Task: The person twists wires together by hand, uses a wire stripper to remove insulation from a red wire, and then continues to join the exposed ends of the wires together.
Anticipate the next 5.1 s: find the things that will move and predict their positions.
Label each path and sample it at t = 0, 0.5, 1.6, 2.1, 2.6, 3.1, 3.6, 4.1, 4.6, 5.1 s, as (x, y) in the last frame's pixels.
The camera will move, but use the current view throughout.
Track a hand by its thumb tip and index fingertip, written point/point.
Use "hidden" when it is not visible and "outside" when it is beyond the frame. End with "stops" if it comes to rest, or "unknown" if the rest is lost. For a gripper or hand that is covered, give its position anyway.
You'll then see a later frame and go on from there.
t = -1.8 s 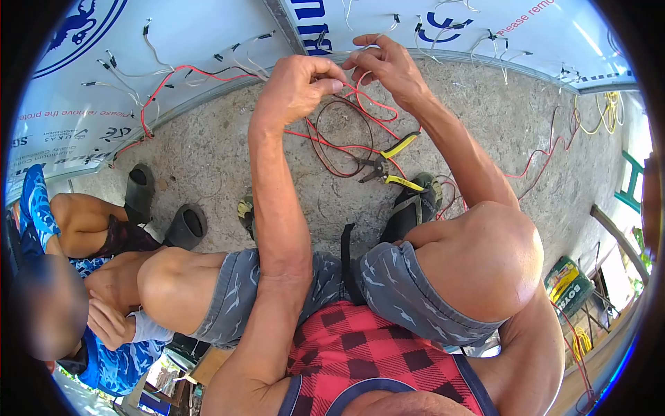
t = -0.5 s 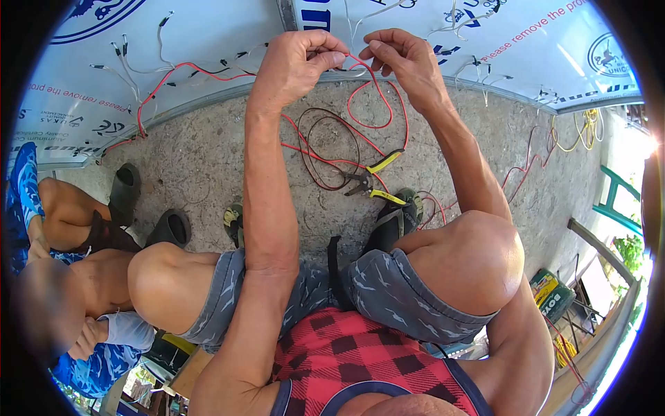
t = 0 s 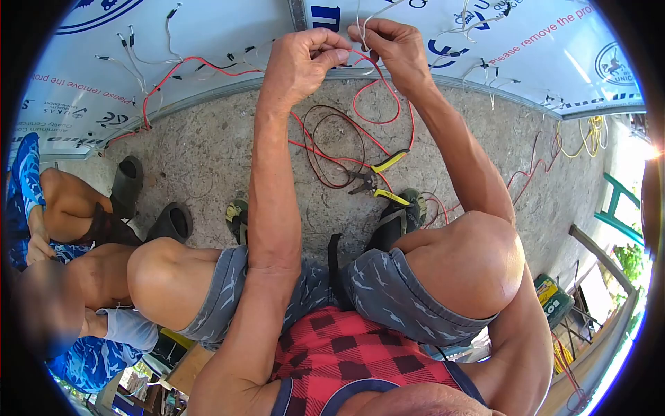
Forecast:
red wire: (386, 83) (391, 69) (409, 78) (408, 91) (381, 84) (393, 93) (386, 96) (370, 89) (368, 86) (381, 76)
thin white lead wires: (363, 25) (366, 24) (367, 26) (367, 23) (368, 24) (361, 26) (356, 23) (350, 19) (358, 20) (359, 21)
left hand: (346, 55)/(347, 46) (351, 46)/(348, 37) (359, 44)/(360, 38) (358, 34)/(354, 34) (358, 34)/(355, 33) (353, 26)/(350, 23) (340, 20)/(341, 20) (339, 30)/(342, 31) (351, 35)/(355, 34) (359, 34)/(363, 30)
right hand: (354, 31)/(354, 30) (364, 31)/(352, 35) (368, 37)/(364, 41) (379, 44)/(378, 34) (369, 59)/(368, 42) (361, 47)/(357, 51) (354, 61)/(362, 55) (359, 47)/(361, 31) (362, 46)/(363, 34) (367, 42)/(371, 32)

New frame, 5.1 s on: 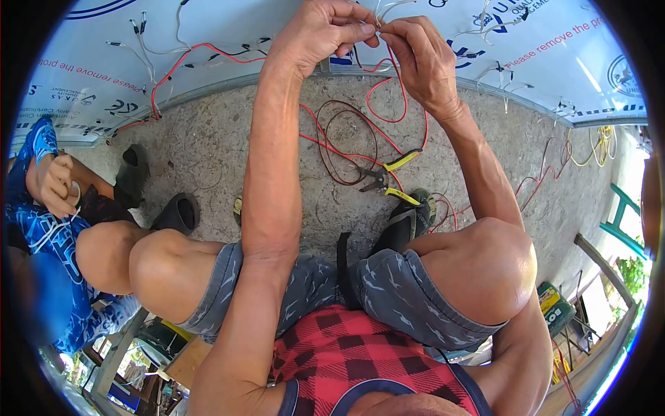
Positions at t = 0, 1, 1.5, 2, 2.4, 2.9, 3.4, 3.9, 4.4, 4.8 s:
red wire: (398, 73) (407, 75) (417, 74) (420, 73) (423, 74) (424, 74) (428, 74) (405, 82) (416, 77) (406, 81)
left hand: (377, 29)/(381, 25) (374, 26)/(367, 19) (374, 18)/(375, 18) (388, 38)/(377, 25) (386, 21)/(383, 17) (381, 35)/(376, 25) (384, 33)/(376, 23) (379, 31)/(374, 26) stops
right hand: (385, 37)/(390, 28) (388, 22)/(386, 31) (393, 19)/(390, 34) (389, 19)/(393, 42) (389, 16)/(392, 36) (391, 17)/(397, 36) (387, 20)/(395, 37) (394, 41)/(395, 28) (390, 37)/(393, 29) (392, 43)/(389, 40)

